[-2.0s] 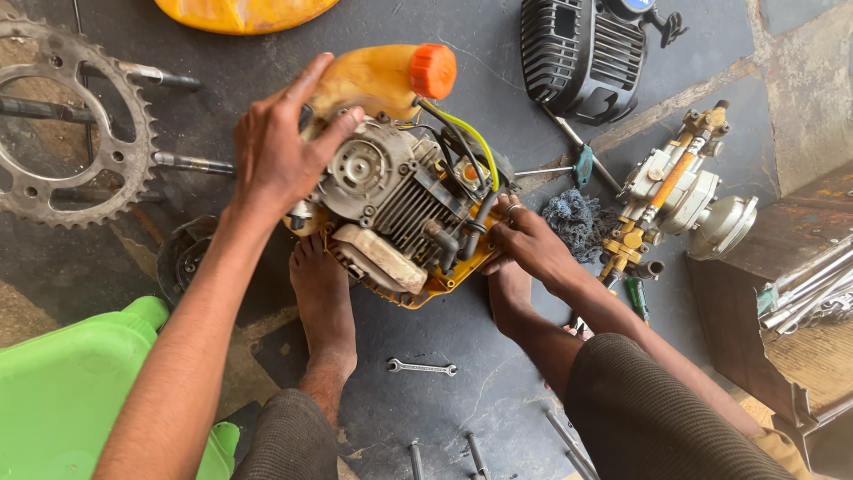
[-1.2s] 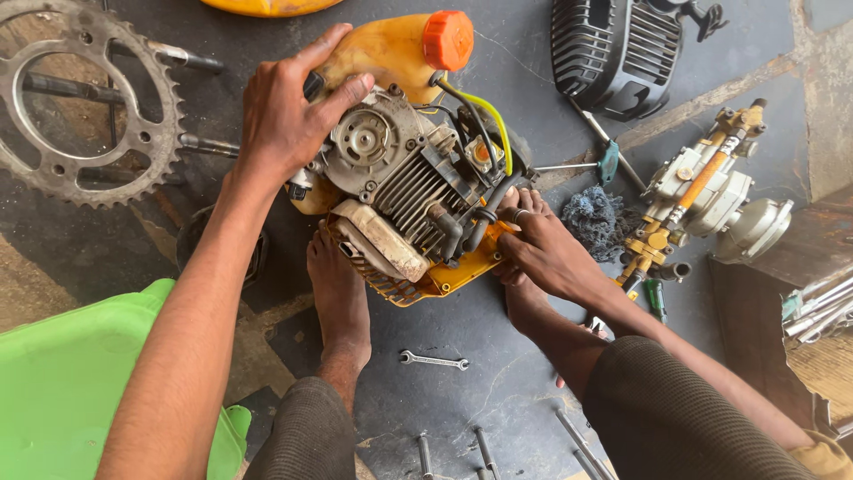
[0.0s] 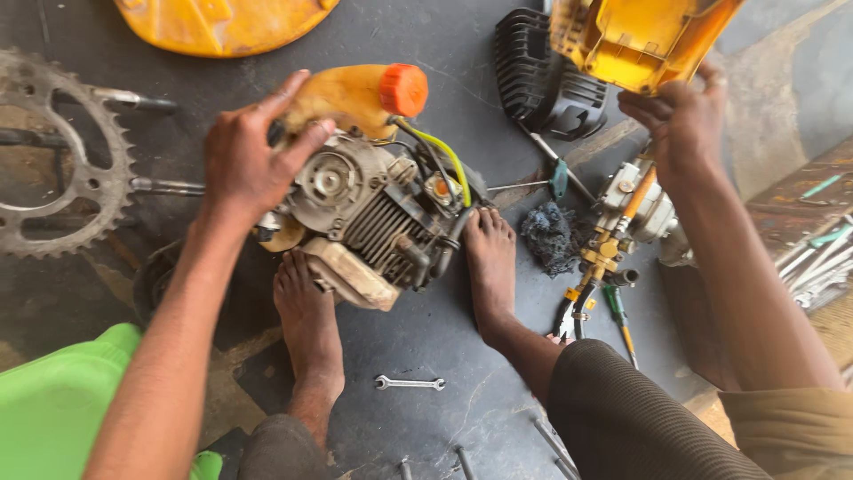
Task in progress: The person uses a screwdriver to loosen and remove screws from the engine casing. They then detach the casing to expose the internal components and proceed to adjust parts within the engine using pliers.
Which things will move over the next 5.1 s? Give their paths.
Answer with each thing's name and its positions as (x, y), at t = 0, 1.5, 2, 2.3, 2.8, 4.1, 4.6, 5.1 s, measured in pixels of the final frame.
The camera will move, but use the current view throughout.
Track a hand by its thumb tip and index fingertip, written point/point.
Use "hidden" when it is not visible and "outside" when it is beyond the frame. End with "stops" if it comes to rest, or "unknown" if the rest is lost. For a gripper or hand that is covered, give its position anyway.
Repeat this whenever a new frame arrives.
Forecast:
small engine with yellow fuel tank: (371, 189) (242, 74) (276, 75) (301, 54) (306, 73) (293, 73) (299, 84) (304, 73)
yellow vented engine casing: (640, 37) outside stops
pink-handled pliers: (564, 331) (564, 331) (564, 331) (564, 331) (564, 331) (564, 331) (564, 331) (546, 350)
left hand: (333, 125)/(301, 71) (157, 32)/outside (193, 60)/outside (222, 27)/outside (422, 131)/(388, 52) (389, 197)/(398, 120) (392, 159)/(379, 146) (410, 129)/(385, 131)
right hand: (663, 86)/(685, 58) (377, 10)/outside (401, 4)/outside (450, 21)/outside outside (531, 107)/(525, 87) (630, 354)/(634, 342) (542, 351)/(543, 361)

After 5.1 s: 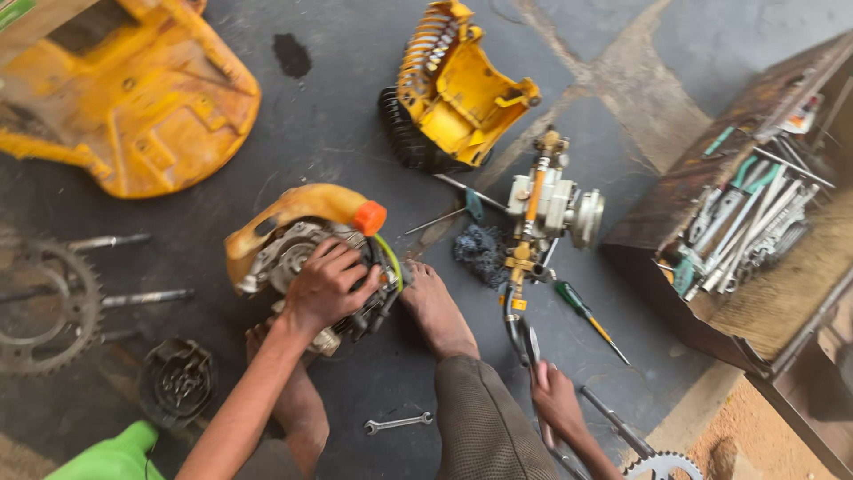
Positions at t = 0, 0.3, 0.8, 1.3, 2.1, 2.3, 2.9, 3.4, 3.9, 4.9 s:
small engine with yellow fuel tank: (313, 263) (318, 263) (317, 262) (315, 267) (319, 264) (321, 261) (322, 258) (323, 256) (324, 256) (303, 282)
pink-handled pliers: (540, 376) (529, 397) (471, 362) (511, 370) (430, 333) (440, 327) (441, 328) (440, 329) (446, 331) hidden
left hand: (375, 272)/(363, 275) (377, 271)/(369, 271) (378, 265)/(367, 265) (374, 272)/(364, 271) (379, 267)/(370, 264) (385, 266)/(374, 265) (383, 263)/(371, 268) (387, 263)/(374, 269) (385, 265)/(373, 273) (302, 312)/(297, 286)
right hand: (538, 378)/(543, 386) (544, 432)/(537, 406) (485, 380)/(478, 370) (514, 387)/(513, 380) (444, 364)/(431, 344) (450, 358)/(439, 338) (448, 364)/(440, 340) (443, 365)/(438, 345) (444, 351)/(446, 343) (397, 370)/(396, 359)

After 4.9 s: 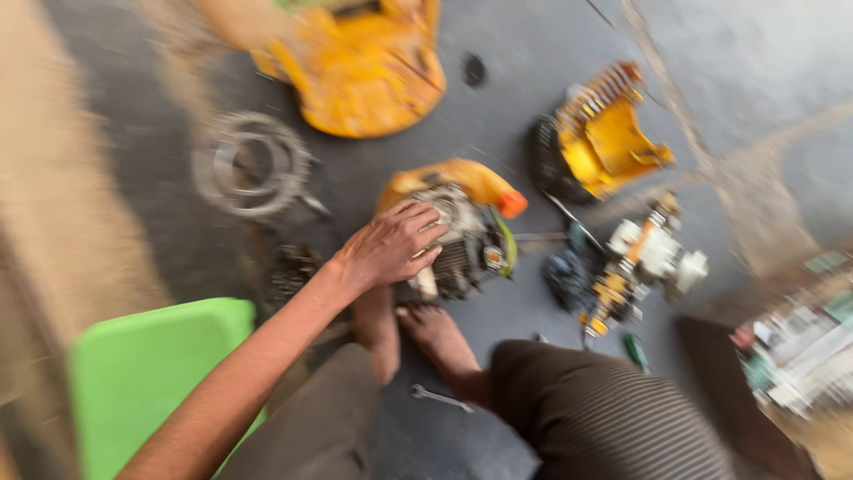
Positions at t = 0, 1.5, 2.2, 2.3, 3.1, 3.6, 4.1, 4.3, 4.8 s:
left hand: (437, 251)/(440, 230) (493, 215)/(449, 173) (484, 225)/(464, 176) (485, 226)/(465, 177) (489, 232)/(470, 183) (494, 234)/(470, 184) (485, 239)/(469, 192) stops
right hand: (459, 351)/(459, 342) (540, 365)/(535, 361) (513, 282)/(490, 270) (522, 283)/(493, 274) (507, 287)/(522, 292) (509, 288)/(528, 296) (506, 293)/(526, 300) (518, 301)/(515, 290) (522, 315)/(514, 300)

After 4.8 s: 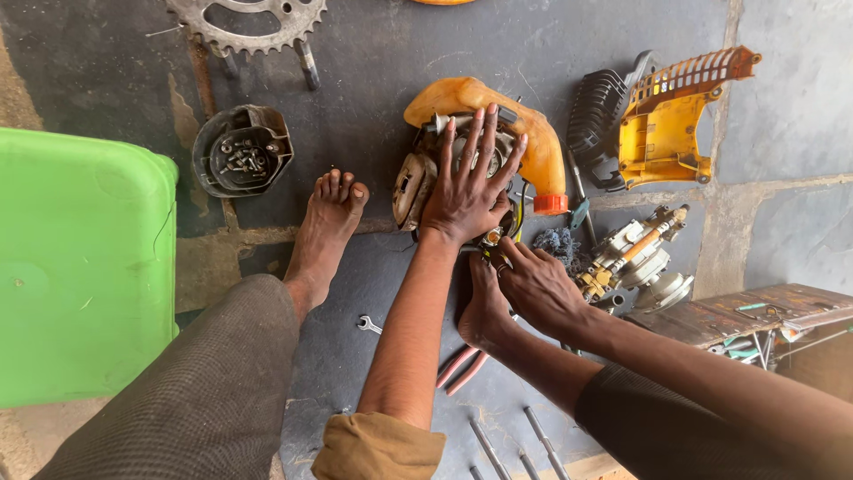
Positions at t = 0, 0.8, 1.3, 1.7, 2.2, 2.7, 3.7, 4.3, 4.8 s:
left hand: (499, 189)/(524, 133) (511, 194)/(530, 131) (505, 189)/(524, 129) (508, 183)/(520, 121) stops
right hand: (509, 284)/(504, 266) (489, 258)/(492, 250) (484, 256)/(488, 246) (476, 257)/(476, 245) (469, 257)/(469, 244) (475, 258)/(477, 246) (467, 257)/(474, 241) (480, 261)/(484, 248) (468, 264)/(477, 244)

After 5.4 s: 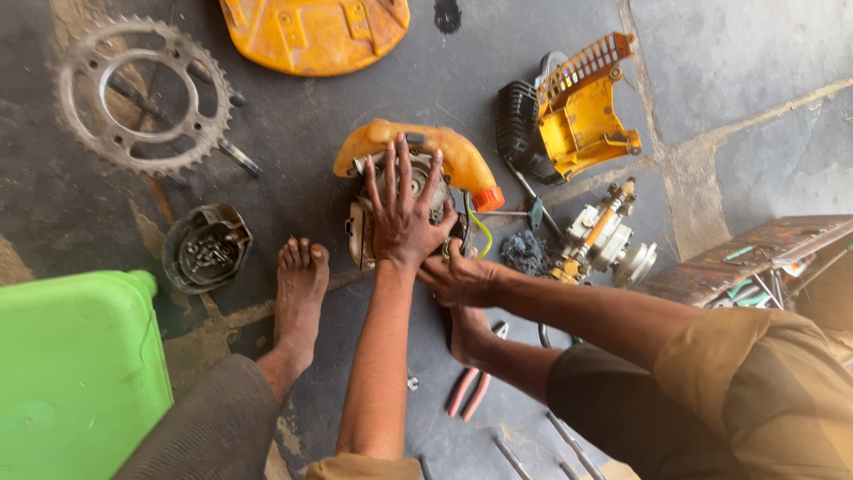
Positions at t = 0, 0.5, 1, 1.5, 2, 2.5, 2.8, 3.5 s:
right hand: (452, 289)/(449, 272) (479, 274)/(456, 261) (466, 274)/(452, 260) (456, 274)/(458, 256) (453, 267)/(460, 244) (453, 268)/(454, 246) (450, 264)/(452, 247) (462, 262)/(460, 237)

